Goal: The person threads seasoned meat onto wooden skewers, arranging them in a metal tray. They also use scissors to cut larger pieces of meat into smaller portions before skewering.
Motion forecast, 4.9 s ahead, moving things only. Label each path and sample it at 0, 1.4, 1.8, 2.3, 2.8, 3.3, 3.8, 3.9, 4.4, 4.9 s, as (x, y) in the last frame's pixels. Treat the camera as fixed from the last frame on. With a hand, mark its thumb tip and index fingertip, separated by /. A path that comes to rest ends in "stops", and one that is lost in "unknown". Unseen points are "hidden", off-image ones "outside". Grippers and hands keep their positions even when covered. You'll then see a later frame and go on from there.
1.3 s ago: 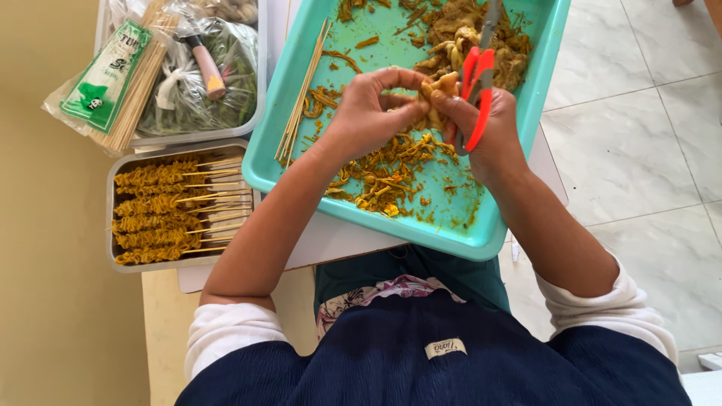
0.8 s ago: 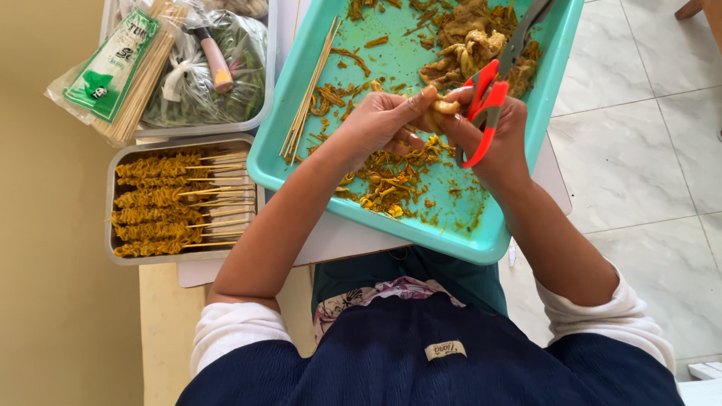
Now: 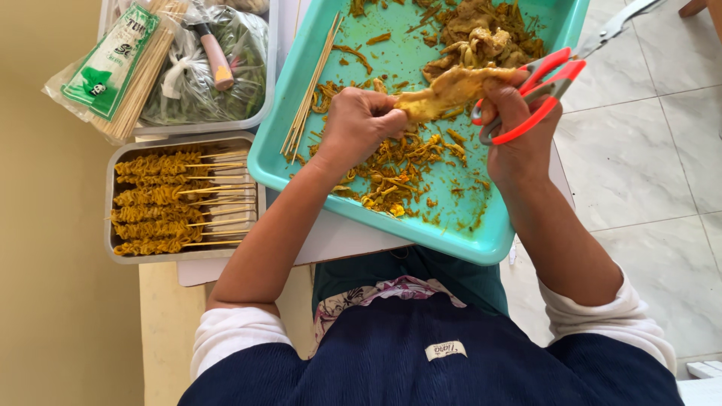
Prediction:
red-handled kitchen scissors: (566, 65) (518, 74) (528, 70) (498, 75) (489, 77) (517, 72) (522, 69) (522, 67) (439, 87) (395, 138)
flat piece of yellow seasoned meat: (449, 92) (433, 111) (425, 114) (415, 107) (432, 115) (429, 101) (423, 114) (427, 110) (343, 78) (326, 62)
left hand: (399, 117)/(402, 121) (407, 124)/(423, 123) (412, 133)/(412, 108) (404, 127)/(419, 108) (416, 139)/(435, 115) (419, 133)/(428, 110) (411, 114)/(421, 94) (417, 125)/(420, 91) (341, 94)/(342, 50) (323, 70)/(321, 14)
right hand: (495, 83)/(491, 83) (430, 122)/(462, 119) (438, 118)/(468, 114) (430, 119)/(461, 121) (442, 125)/(458, 122) (435, 122)/(461, 116) (442, 117)/(466, 110) (442, 119)/(466, 111) (408, 152)/(427, 150) (408, 178)/(415, 178)

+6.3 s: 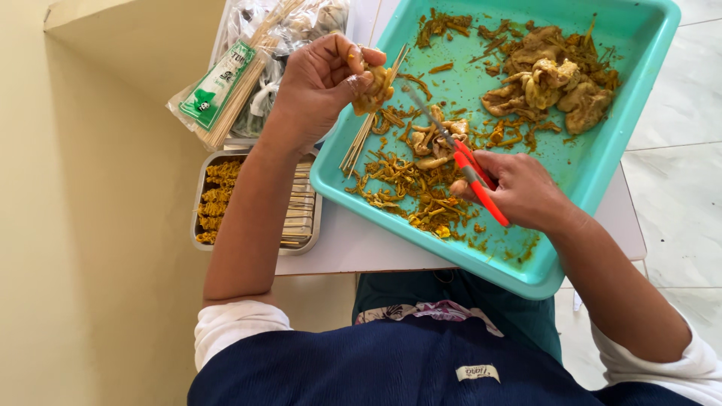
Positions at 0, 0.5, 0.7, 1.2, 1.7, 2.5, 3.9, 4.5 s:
red-handled kitchen scissors: (457, 149) (443, 160) (459, 149) (459, 151) (457, 156) (458, 149) stops
flat piece of yellow seasoned meat: (371, 88) (385, 114) (400, 82) (406, 84) (407, 103) (378, 61) (413, 78) (422, 83)
left hand: (371, 81)/(359, 71) (394, 101)/(400, 77) (393, 94)/(382, 28) (398, 94)/(400, 71) (401, 112)/(409, 104) (374, 76)/(379, 59) (412, 98)/(418, 61) (421, 108)/(433, 90)
right hand: (454, 192)/(476, 183) (451, 201)/(471, 183) (458, 187)/(466, 186) (464, 188)/(476, 197) (460, 192)/(476, 199) (458, 189)/(476, 190) (465, 192)/(471, 199) (464, 185)/(480, 201)

